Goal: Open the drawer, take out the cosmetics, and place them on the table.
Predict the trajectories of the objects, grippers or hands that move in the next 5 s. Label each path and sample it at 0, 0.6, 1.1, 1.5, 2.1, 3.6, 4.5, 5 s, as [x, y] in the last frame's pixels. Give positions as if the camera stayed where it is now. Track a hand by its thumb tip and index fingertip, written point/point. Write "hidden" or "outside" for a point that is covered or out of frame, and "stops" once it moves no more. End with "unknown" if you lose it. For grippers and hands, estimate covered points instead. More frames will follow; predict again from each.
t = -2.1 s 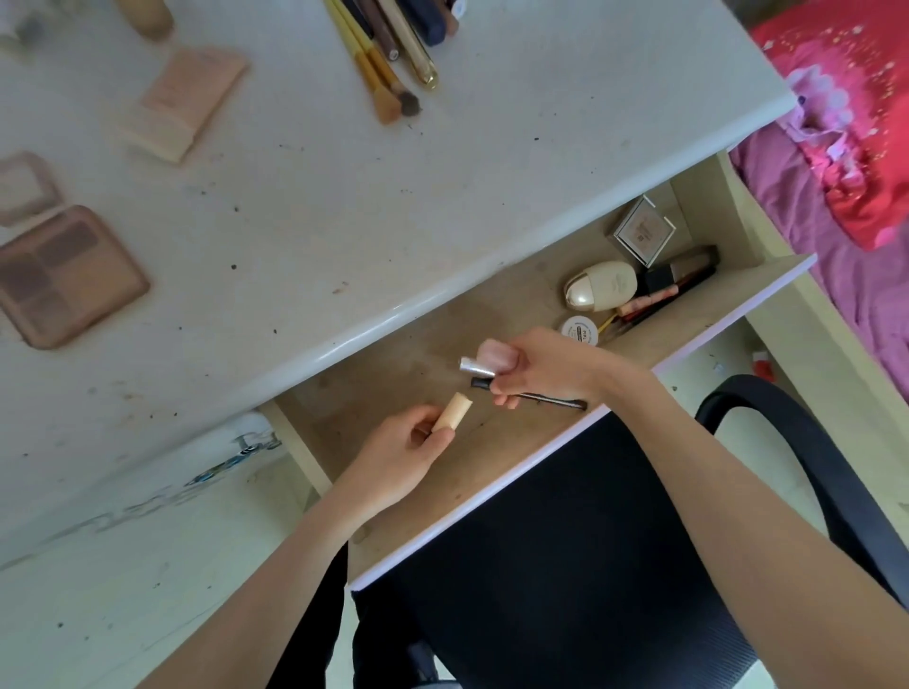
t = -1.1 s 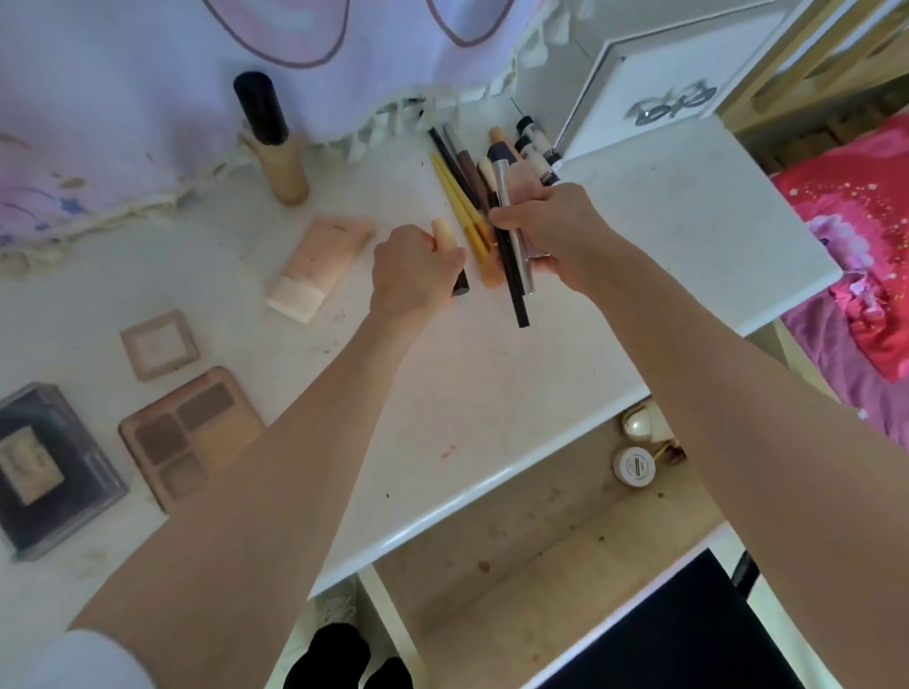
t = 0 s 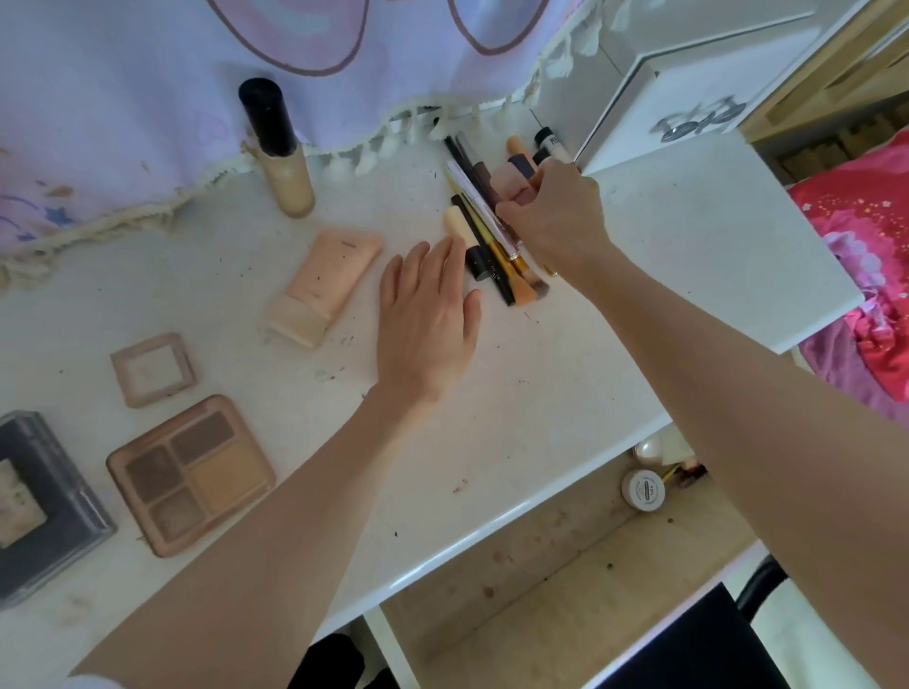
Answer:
pink lip gloss tube: [511, 185] [506, 232] stops
small round white jar: [642, 489] [642, 489] [642, 489] [642, 489] [641, 501] [246, 317] [172, 286] [227, 333]
cream oval bottle: [650, 450] [650, 450] [650, 450] [670, 444] [657, 446] [357, 276] [393, 207] [394, 208]
left hand: [470, 289]/[453, 249] [469, 337]/[448, 287] [592, 554]/[610, 521] [641, 521]/[649, 480] [644, 507]/[637, 474] [238, 303]/[229, 273] [154, 252]/[164, 242] [220, 299]/[239, 296]
right hand: [513, 200]/[523, 191] [558, 282]/[557, 267] [692, 503]/[686, 474] [698, 467]/[696, 426] [668, 464]/[680, 427] [355, 265]/[363, 295] [387, 256]/[424, 220] [372, 355]/[402, 309]

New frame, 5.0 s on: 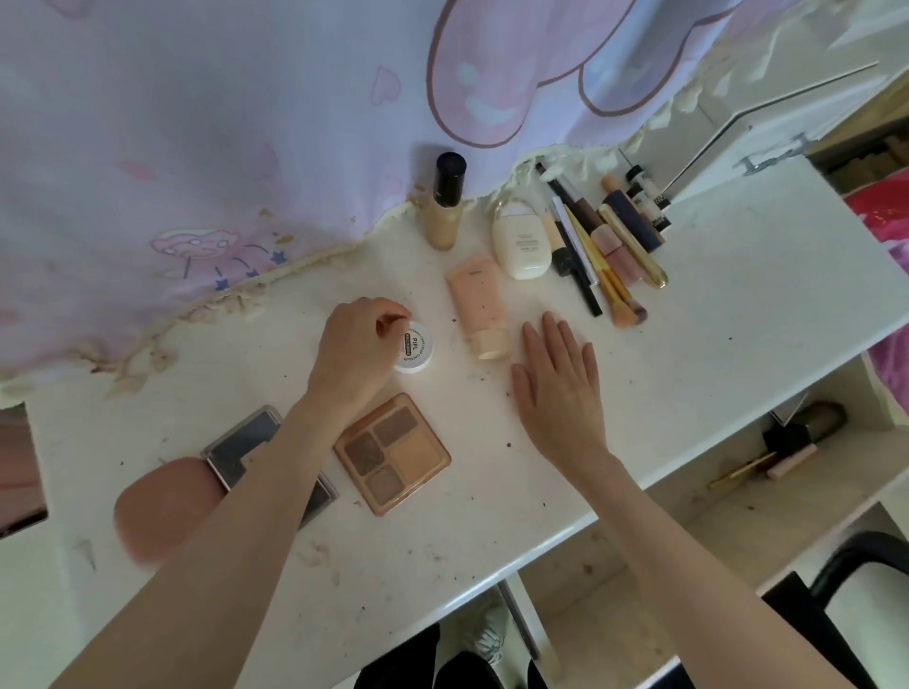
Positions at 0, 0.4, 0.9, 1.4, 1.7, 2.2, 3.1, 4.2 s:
square brown foundation bottle with black cap: [804, 429] [804, 429] [804, 429] [785, 430] [782, 434] [789, 443] [782, 449] [811, 438]
slim pale pink tube: [791, 460] [791, 460] [791, 460] [791, 460] [804, 460] [795, 469] [730, 493] [798, 480]
thin black and yellow makeup brushes: [747, 470] [747, 470] [747, 470] [770, 462] [774, 468] [781, 477] [728, 502] [793, 485]
left hand: [397, 318]/[406, 316] [556, 384]/[551, 347] [750, 529]/[758, 499] [764, 468]/[759, 461] [791, 461]/[764, 444] [775, 476]/[787, 459] [719, 508]/[728, 512] [803, 496]/[788, 502]
right hand: [518, 361]/[529, 324] [597, 416]/[603, 379] [806, 483]/[804, 457] [806, 433]/[790, 416] [809, 436]/[788, 415] [801, 435]/[797, 426] [795, 436]/[778, 428] [812, 450]/[816, 437]

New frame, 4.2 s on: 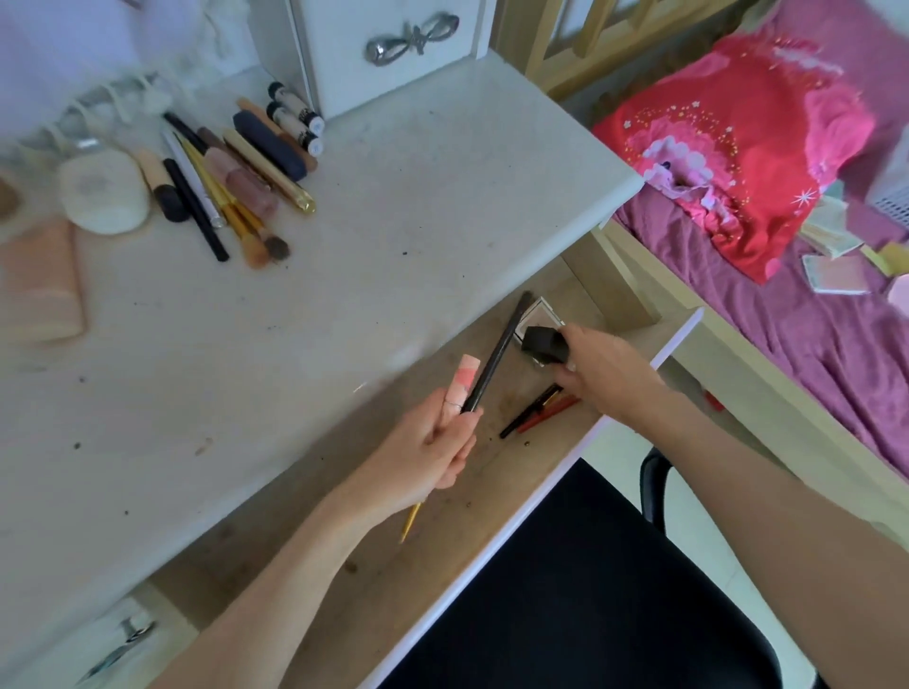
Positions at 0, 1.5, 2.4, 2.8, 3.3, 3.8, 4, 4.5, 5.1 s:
square brown foundation bottle with black cap: [554, 347] [48, 198] stops
slim pale pink tube: [457, 392] outside [179, 181] [193, 185] [194, 214] stops
thin black and yellow makeup brushes: [472, 401] outside [227, 207] [267, 159] [260, 155] [267, 172] stops
square silver-edged compact: [538, 321] [538, 321] [538, 321] [538, 321] [538, 321] [538, 321] [538, 321] [538, 321] [549, 351]
left hand: [486, 411]/[483, 422] outside [236, 203]/[240, 202] [218, 196]/[243, 211] [200, 237]/[196, 229] [222, 255]/[191, 204] [239, 275]/[196, 205] [474, 455]/[485, 413] [526, 422]/[529, 410]
right hand: [551, 359]/[558, 344] [46, 216]/[76, 175] [275, 313]/[255, 326] [312, 240]/[298, 252] [305, 202]/[319, 197] [323, 270]/[342, 232] [329, 292]/[347, 248] [561, 381]/[558, 360] [540, 363]/[564, 334]

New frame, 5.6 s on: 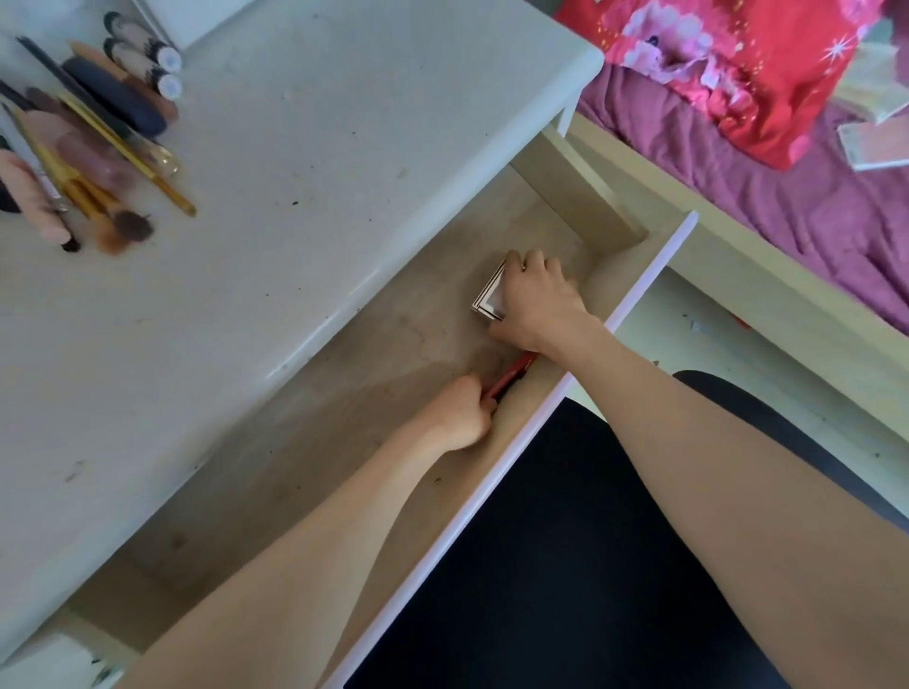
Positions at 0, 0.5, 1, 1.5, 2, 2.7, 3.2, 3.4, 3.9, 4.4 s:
red and black makeup pencils with thin brush: [508, 378] [423, 401] [339, 442] [513, 346] [501, 353] outside outside outside outside outside
square silver-edged compact: [501, 294] [493, 326] [551, 360] [629, 346] [619, 356] [258, 458] outside outside outside outside
left hand: [490, 394]/[484, 402] [418, 430]/[439, 420] [384, 440]/[368, 490] [510, 356]/[510, 363] [522, 360]/[518, 364] outside outside outside outside outside
right hand: [498, 318]/[514, 262] [471, 320]/[494, 307] [513, 358]/[566, 319] [597, 343]/[663, 311] [589, 354]/[647, 317] [180, 473]/[293, 366] outside outside outside outside

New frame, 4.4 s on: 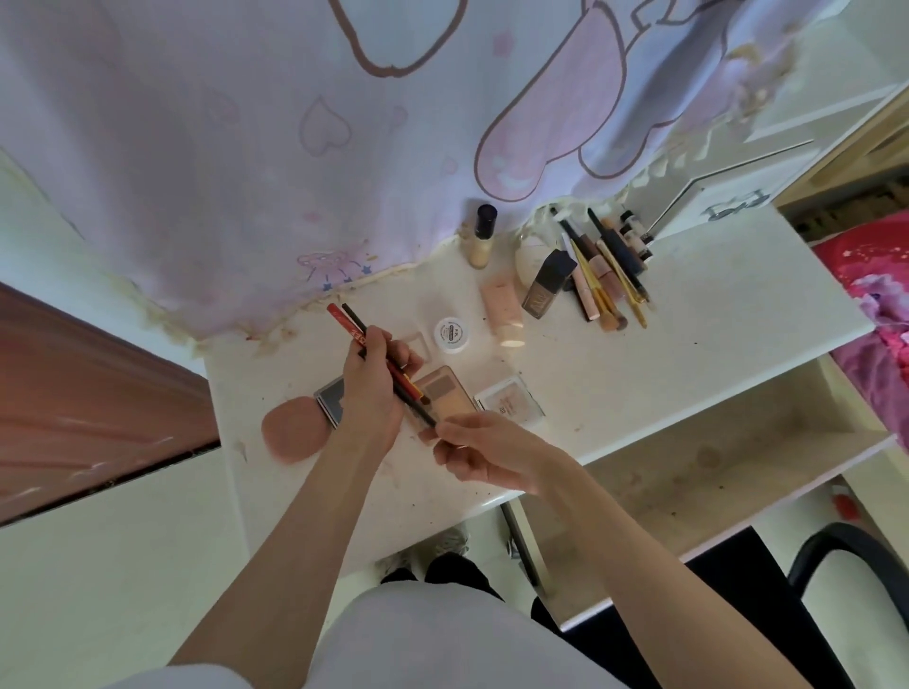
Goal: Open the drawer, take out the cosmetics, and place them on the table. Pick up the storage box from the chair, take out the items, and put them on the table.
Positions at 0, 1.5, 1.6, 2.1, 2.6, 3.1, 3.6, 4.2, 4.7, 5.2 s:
wooden drawer with lilac front: [699, 480] [699, 480] [699, 480] [699, 480] [699, 480] [691, 482] [700, 485] [736, 482] [729, 445] [728, 433]
red and black makeup pencils with thin brush: [386, 365] [587, 256] [581, 261] stops
left hand: [374, 328]/[390, 341] [491, 359]/[474, 304] [491, 362]/[476, 308] [488, 352]/[482, 309] [522, 533]/[548, 497] [634, 609]/[636, 563] [640, 609]/[642, 581] [601, 568]/[611, 546] [564, 510]/[568, 446] [568, 484]/[579, 438]
right hand: [433, 431]/[421, 445] [610, 280]/[599, 282] [599, 270]/[597, 280] [622, 298]/[621, 295] [661, 505]/[652, 489] [692, 533]/[686, 535] [699, 556]/[698, 548] [698, 526]/[716, 501] [674, 457]/[672, 442] [667, 444]/[679, 428]

